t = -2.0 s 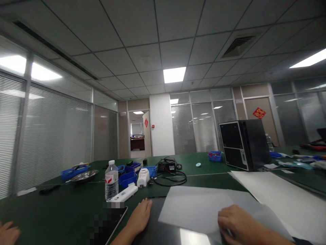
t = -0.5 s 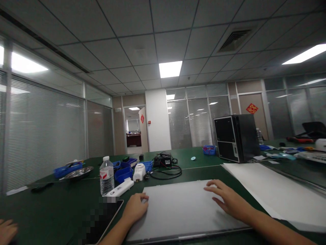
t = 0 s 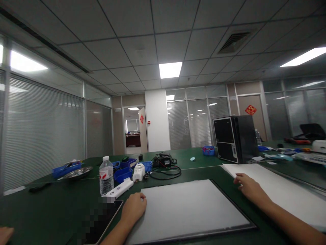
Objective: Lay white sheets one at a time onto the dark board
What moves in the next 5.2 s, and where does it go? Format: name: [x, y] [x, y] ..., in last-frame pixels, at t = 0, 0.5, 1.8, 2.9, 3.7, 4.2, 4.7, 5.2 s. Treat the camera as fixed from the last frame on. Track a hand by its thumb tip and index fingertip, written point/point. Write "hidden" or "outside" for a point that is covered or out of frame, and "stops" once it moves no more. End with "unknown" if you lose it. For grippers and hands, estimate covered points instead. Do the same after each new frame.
thin translucent white sheet: hidden hidden hidden [226, 178] [227, 179] [227, 180] [236, 185] [188, 209]
left hand: [145, 198]/[144, 199] [146, 203]/[148, 199] [151, 202]/[152, 196] [150, 205]/[151, 197] [150, 205]/[152, 198] [150, 205]/[152, 198] [152, 200]/[154, 198] [155, 206]/[153, 195]
right hand: [244, 187]/[236, 185] [245, 189]/[238, 188] [239, 190]/[242, 188] [234, 193]/[236, 191] [238, 193]/[232, 191] [231, 194]/[233, 190] [226, 184]/[215, 174] [207, 216]/[198, 203]

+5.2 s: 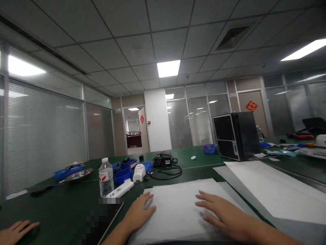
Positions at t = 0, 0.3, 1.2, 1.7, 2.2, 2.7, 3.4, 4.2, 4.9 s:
frosted translucent sheet: [239, 187] [239, 187] [236, 187] [234, 187] [204, 203] [192, 206] [187, 210] stops
opaque white sheet: [275, 188] [275, 188] [275, 188] [275, 188] [275, 188] [275, 188] [260, 189] stops
left hand: [154, 207]/[153, 196] [146, 209]/[151, 198] [151, 204]/[149, 196] [147, 209]/[150, 196] [150, 201]/[149, 195] [149, 207]/[148, 196] [152, 206]/[151, 200] [147, 206]/[149, 197] [147, 207]/[150, 198]
right hand: [208, 217]/[198, 204] [239, 188]/[240, 184] unknown

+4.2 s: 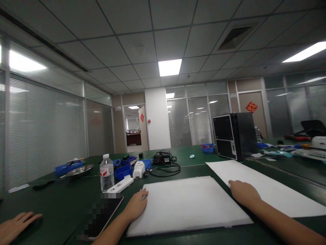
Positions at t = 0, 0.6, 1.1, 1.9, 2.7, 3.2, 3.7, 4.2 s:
opaque white sheet: [255, 186] [254, 186] [255, 187] [254, 185] [186, 193] [180, 200] stops
left hand: [146, 200]/[149, 192] [146, 201]/[149, 193] [146, 201]/[148, 192] [146, 201]/[148, 192] [146, 186]/[146, 191] [144, 202]/[146, 190] stops
right hand: [230, 191]/[233, 188] [228, 188]/[235, 185] [229, 189]/[234, 186] [227, 191]/[231, 190] [217, 214]/[210, 213] [213, 232]/[209, 226] [209, 231]/[209, 223] [214, 238]/[204, 221]

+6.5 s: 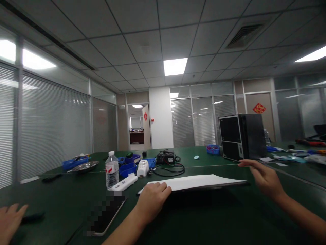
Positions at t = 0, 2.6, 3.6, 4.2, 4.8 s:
opaque white sheet: [191, 182] [267, 181] [221, 198] [191, 206] [191, 206]
dark board: [196, 189] [189, 209] [172, 217] hidden hidden
left hand: [165, 191]/[168, 194] [160, 199]/[159, 191] [156, 188]/[155, 188] [156, 199]/[155, 190] [155, 197]/[154, 190]
right hand: [248, 170]/[239, 165] [213, 220]/[211, 219] [217, 214]/[214, 216] [249, 187]/[251, 189] [244, 185]/[236, 184]

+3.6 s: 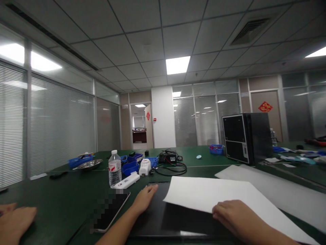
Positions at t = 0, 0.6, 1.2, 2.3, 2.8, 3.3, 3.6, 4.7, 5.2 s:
thin translucent white sheet: hidden hidden hidden [286, 195] [286, 196] [290, 200] [255, 192] [192, 208] [192, 207]
frosted translucent sheet: [280, 192] [280, 192] [274, 192] [193, 209] [192, 207] [192, 207] [192, 207] hidden hidden
opaque white sheet: [224, 200] [193, 207] [193, 207] hidden hidden hidden hidden hidden hidden
left hand: [158, 188]/[157, 188] [157, 198]/[156, 189] [156, 197]/[155, 189] stops
right hand: [220, 217]/[216, 218] [254, 189]/[256, 191] [248, 187]/[240, 185] [230, 197]/[223, 192] [257, 195]/[263, 193] [254, 191]/[259, 192] [236, 187]/[235, 184] [232, 195]/[226, 188] [251, 193]/[255, 192]

